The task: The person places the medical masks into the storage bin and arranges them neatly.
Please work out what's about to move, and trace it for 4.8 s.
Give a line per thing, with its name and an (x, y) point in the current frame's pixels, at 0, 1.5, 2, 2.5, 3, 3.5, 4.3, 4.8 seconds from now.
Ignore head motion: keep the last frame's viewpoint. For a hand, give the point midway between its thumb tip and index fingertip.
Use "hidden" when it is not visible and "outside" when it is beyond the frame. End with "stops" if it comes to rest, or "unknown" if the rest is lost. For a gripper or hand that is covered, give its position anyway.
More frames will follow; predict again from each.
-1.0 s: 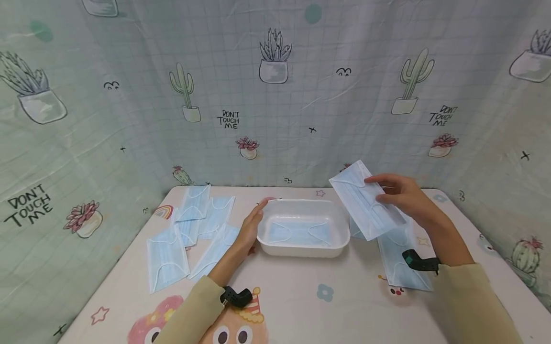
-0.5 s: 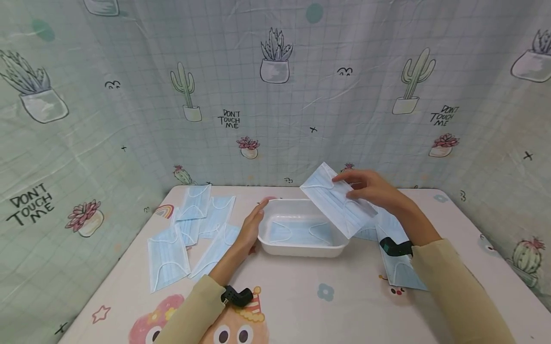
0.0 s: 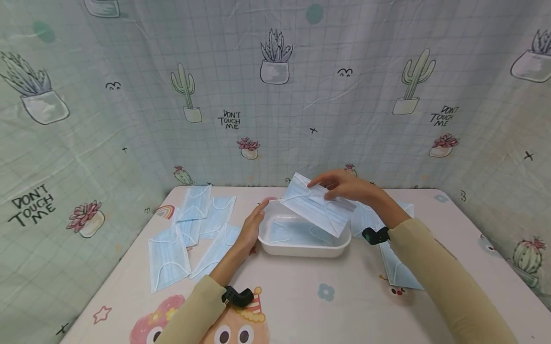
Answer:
light blue medical mask: (317, 204) (302, 231) stops
right hand: (316, 192) (296, 221) (297, 220) (298, 219) (298, 220) (296, 220) (294, 216) (310, 208)

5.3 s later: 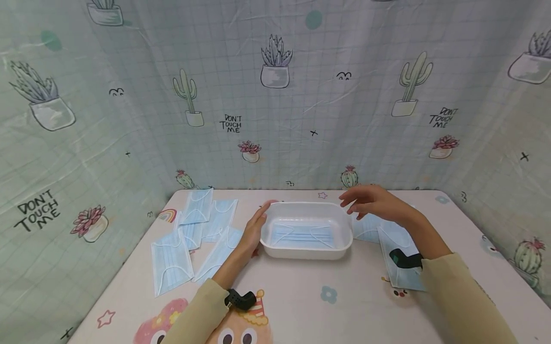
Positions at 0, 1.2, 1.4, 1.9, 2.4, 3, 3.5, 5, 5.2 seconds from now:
light blue medical mask: (403, 262) (403, 262) (403, 262) (403, 262) (403, 262) (403, 262) (410, 258) (411, 248) (411, 247)
right hand: (344, 205) (408, 221) (407, 224) (408, 230) (407, 233) (407, 227) (409, 230) (405, 228) (405, 228)

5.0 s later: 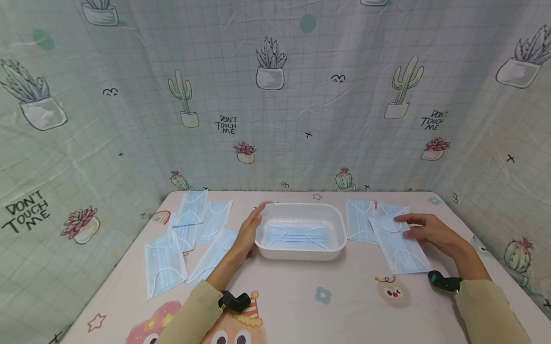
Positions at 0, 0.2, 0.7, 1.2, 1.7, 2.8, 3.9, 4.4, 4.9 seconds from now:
light blue medical mask: (399, 244) (400, 242) (401, 240) (401, 234) (401, 229) (398, 221) (395, 217) (391, 217) (388, 217)
right hand: (397, 228) (397, 227) (398, 223) (398, 216) (398, 211) (397, 203) (394, 198) (390, 198) (386, 198)

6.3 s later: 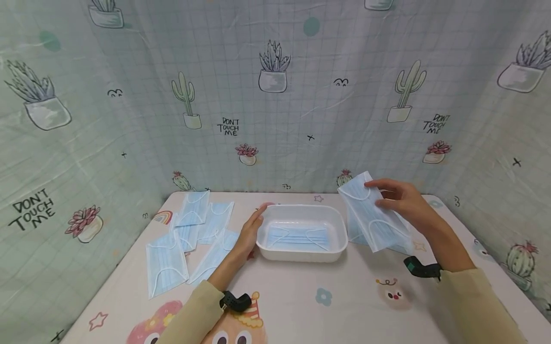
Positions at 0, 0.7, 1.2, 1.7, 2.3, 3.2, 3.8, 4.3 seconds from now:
light blue medical mask: (375, 212) (356, 205) (342, 202) (329, 203) (314, 218) (300, 235) stops
right hand: (370, 194) (350, 189) (333, 188) (318, 191) (302, 205) (286, 228) (288, 227) (292, 227)

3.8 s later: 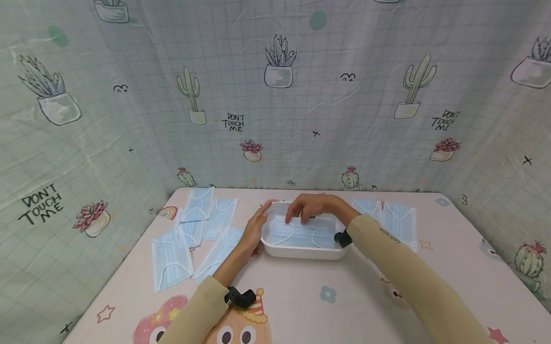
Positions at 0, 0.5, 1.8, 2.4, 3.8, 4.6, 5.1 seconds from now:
right hand: (293, 224) (296, 224) (294, 223) (293, 222) (365, 200) (411, 206) (419, 219)

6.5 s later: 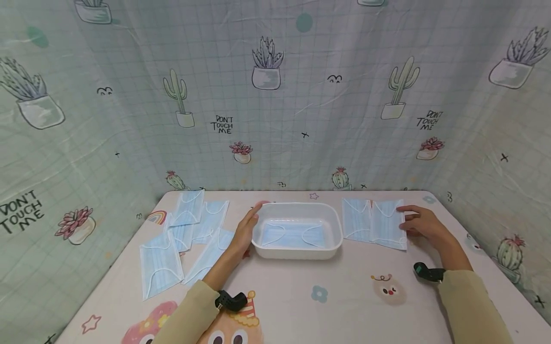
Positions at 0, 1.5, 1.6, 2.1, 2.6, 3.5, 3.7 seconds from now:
light blue medical mask: (389, 225) (393, 222) (393, 222) (394, 215) (394, 210) (391, 204) (389, 204)
right hand: (400, 219) (400, 216) (400, 215) (400, 210) (400, 204) (396, 196) (394, 196)

